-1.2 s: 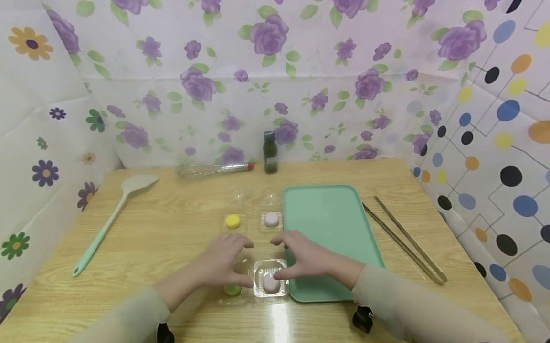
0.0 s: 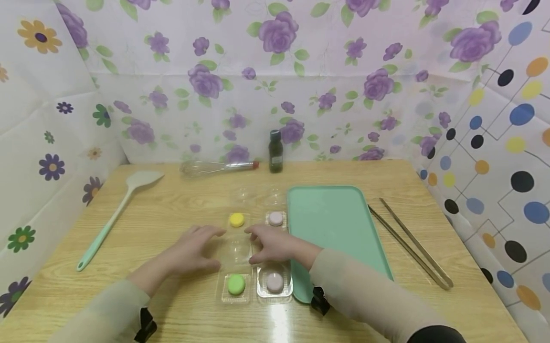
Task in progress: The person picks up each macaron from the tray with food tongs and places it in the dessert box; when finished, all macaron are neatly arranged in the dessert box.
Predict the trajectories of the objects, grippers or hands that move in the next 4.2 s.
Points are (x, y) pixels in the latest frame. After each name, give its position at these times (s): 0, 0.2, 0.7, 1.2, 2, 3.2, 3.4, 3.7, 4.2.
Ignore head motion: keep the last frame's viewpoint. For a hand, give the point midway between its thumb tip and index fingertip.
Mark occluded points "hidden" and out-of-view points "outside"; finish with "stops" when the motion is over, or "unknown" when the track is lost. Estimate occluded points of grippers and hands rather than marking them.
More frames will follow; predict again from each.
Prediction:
clear plastic box lid: (236, 251) (236, 250) (235, 241) (235, 238) (237, 245) (235, 269) (235, 276) (235, 282) (233, 277)
left hand: (222, 245) (221, 242) (225, 237) (227, 236) (229, 239) (227, 268) (227, 275) stops
right hand: (245, 244) (244, 240) (245, 233) (245, 225) (244, 230) (243, 266) (243, 272) stops

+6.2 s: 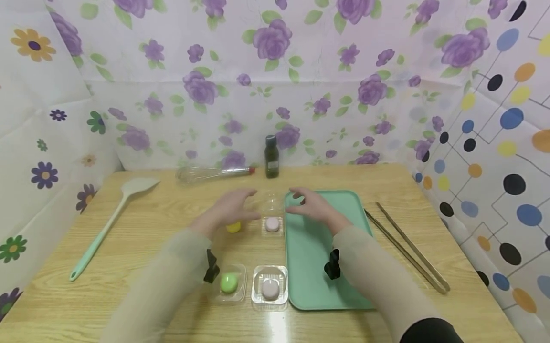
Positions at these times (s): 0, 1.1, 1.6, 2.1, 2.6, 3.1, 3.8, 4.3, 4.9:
clear plastic box lid: (272, 202) (272, 196) (269, 189) (269, 189) (272, 197) (270, 199) (271, 204) (271, 210) (271, 219)
left hand: (256, 201) (262, 195) (256, 194) (259, 194) (261, 192) (265, 195) (264, 199) (265, 206) (261, 215)
right hand: (285, 197) (278, 194) (277, 182) (278, 185) (281, 184) (277, 190) (275, 200) (274, 207) (272, 216)

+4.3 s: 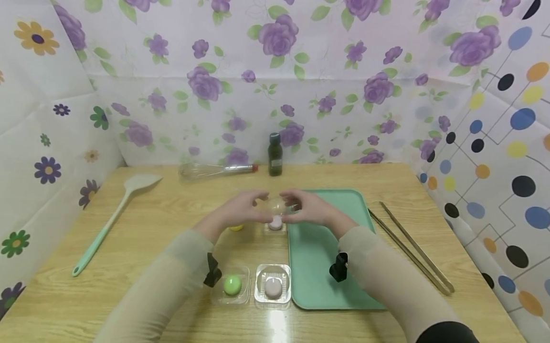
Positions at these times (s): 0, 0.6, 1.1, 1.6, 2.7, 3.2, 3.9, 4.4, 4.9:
clear plastic box lid: (275, 209) (275, 217) (275, 221) stops
right hand: (278, 205) (276, 214) (276, 218) (275, 218) (251, 199) (247, 200) (253, 201) (256, 183) (253, 185)

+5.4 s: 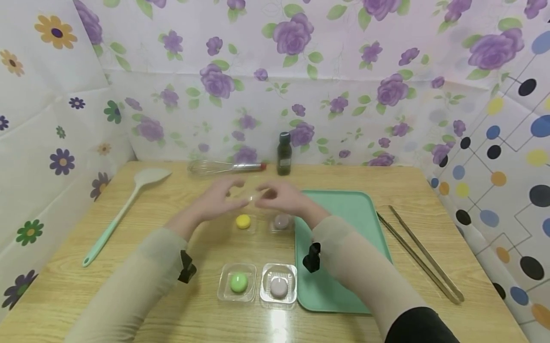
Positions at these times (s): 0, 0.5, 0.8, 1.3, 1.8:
clear plastic box lid: (249, 197) (245, 207) (245, 211) (243, 216) (243, 219)
left hand: (246, 191) (241, 202) (240, 206) (238, 214) (236, 217)
right hand: (253, 194) (251, 202) (250, 207) (247, 214) (247, 217)

